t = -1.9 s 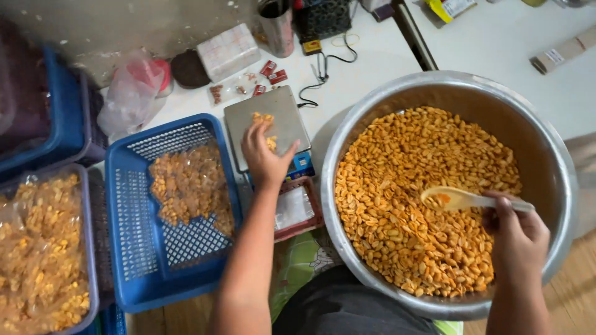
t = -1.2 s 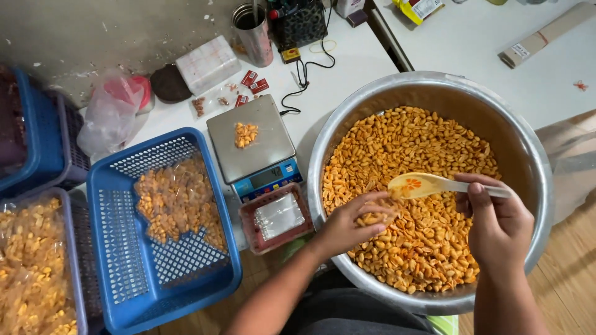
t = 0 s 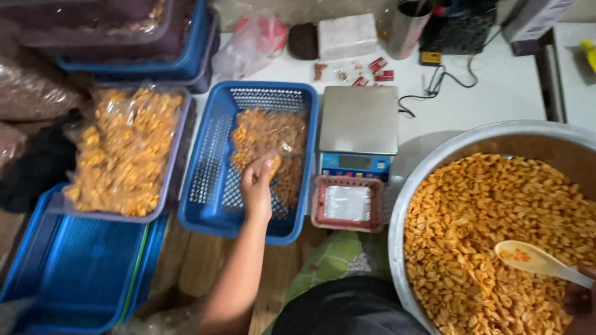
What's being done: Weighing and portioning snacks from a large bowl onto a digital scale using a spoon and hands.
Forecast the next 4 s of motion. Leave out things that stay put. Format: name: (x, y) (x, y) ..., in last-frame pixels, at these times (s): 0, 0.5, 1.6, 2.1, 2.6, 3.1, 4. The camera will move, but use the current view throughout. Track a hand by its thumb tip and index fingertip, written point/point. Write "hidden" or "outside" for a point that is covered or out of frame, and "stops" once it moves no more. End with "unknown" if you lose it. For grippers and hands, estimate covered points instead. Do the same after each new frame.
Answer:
white plastic spoon: (540, 262) outside (563, 264) (570, 260) (558, 314) (540, 291) (508, 274)
small clear snack bag: hidden hidden (467, 254) (484, 254) (356, 145) (349, 140) (349, 140)
left hand: (274, 163)/(272, 158) (341, 196)/(336, 198) (470, 262)/(464, 261) (483, 271)/(491, 253) (362, 145)/(364, 138) (338, 211)/(345, 205) (449, 246)/(450, 241)
right hand: (589, 272)/(576, 274) outside/(585, 333) outside/(593, 270) outside (583, 327)/(562, 311) (584, 302)/(559, 292) (544, 282)/(526, 277)

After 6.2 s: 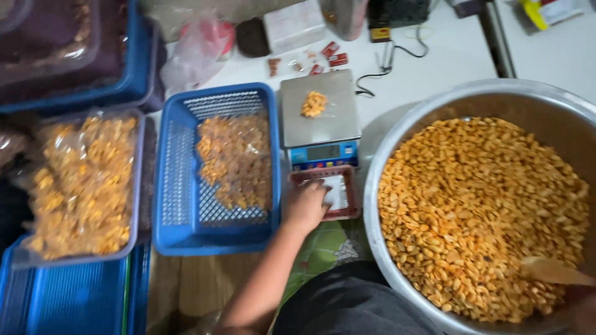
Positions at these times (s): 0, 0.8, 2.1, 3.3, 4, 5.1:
white plastic spoon: (561, 273) (521, 242) (547, 240) (525, 257) (531, 236) (551, 241)
small clear snack bag: hidden (330, 184) (312, 95) hidden (414, 202) (310, 117)
left hand: (318, 198)/(325, 189) (326, 180)/(335, 179) (342, 124)/(324, 95) (327, 105)/(332, 101) (426, 215)/(437, 198) (325, 118)/(309, 97)
right hand: (562, 280)/(568, 296) (570, 246)/(546, 240) (593, 256)/(579, 248) (566, 262)/(549, 258) (577, 251)/(557, 240) outside/(586, 248)

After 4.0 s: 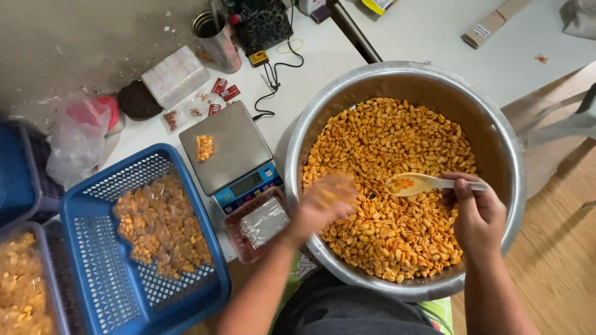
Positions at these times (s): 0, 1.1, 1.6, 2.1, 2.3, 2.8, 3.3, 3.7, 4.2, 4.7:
white plastic spoon: (428, 183) (454, 176) (454, 191) (454, 204) (454, 209) (415, 190) (381, 189) (419, 165) (437, 177) (405, 174)
small clear snack bag: (331, 195) (218, 153) (209, 161) (209, 161) (209, 161) (209, 161) (209, 161) (209, 161) (212, 162) (342, 206)
small clear snack bag: hidden hidden hidden hidden hidden (253, 200) (355, 209) (334, 192) (210, 137) (210, 137)
left hand: (342, 203)/(345, 184) (231, 148)/(208, 136) (141, 259)/(148, 253) (233, 215)/(225, 207) (264, 232)/(271, 215) (261, 198)/(273, 200) (368, 220)/(366, 201) (324, 186)/(336, 181) (238, 160)/(215, 153) (349, 213)/(351, 182)
right hand: (461, 181)/(446, 178) (494, 177)/(478, 171) unknown

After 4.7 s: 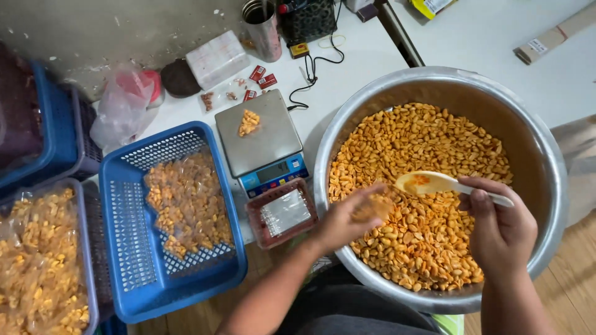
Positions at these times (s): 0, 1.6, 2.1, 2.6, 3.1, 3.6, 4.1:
white plastic spoon: (442, 184) hidden hidden (492, 207) (460, 210) (447, 189) (459, 200)
small clear snack bag: (249, 123) (264, 153) (169, 236) hidden hidden hidden hidden
small clear snack bag: hidden hidden hidden hidden (285, 209) (379, 209) (321, 158)
left hand: (377, 216)/(383, 185) (262, 159)/(257, 142) (188, 240)/(165, 227) (255, 214)/(250, 200) (279, 215)/(287, 206) (391, 220)/(388, 216) (320, 153)/(324, 154)

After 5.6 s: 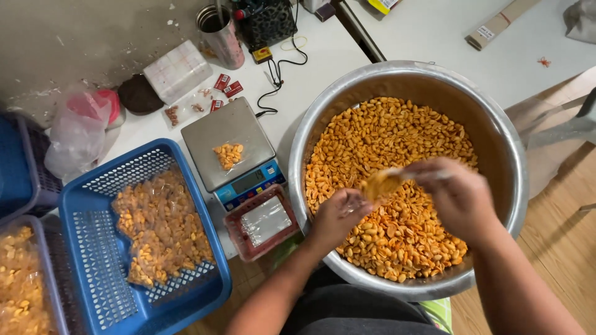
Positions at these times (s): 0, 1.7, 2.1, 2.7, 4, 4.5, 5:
white plastic spoon: (396, 178) hidden (458, 203) (430, 188) (439, 175) hidden hidden
small clear snack bag: (355, 205) (212, 141) (212, 141) (212, 141) hidden hidden hidden
small clear snack bag: hidden hidden hidden (253, 193) (212, 137) (218, 159) (218, 159)
left hand: (370, 209)/(368, 202) (192, 236)/(206, 239) (262, 225)/(270, 210) (259, 194)/(269, 193) (243, 157)/(224, 138) (199, 245)/(195, 248) (253, 221)/(254, 211)

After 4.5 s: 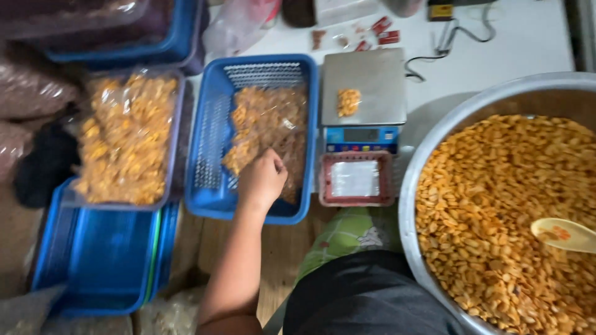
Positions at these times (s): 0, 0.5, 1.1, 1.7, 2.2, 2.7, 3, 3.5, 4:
white plastic spoon: hidden hidden (570, 258) (557, 246) outside (595, 238) (562, 250) (593, 242) outside
small clear snack bag: (349, 102) (349, 102) (349, 102) (349, 102) (349, 102) (349, 102) (353, 88) (428, 156) (484, 231)
small clear snack bag: hidden hidden (364, 162) (459, 179) (503, 226) (444, 147) (416, 122) (370, 81) (370, 81)
left hand: (289, 170)/(284, 170) (346, 177)/(350, 168) (352, 159)/(359, 151) (448, 175)/(459, 159) (492, 238)/(485, 235) (427, 139)/(444, 136) (363, 88)/(361, 74) (433, 168)/(432, 162) (488, 252)/(505, 221)

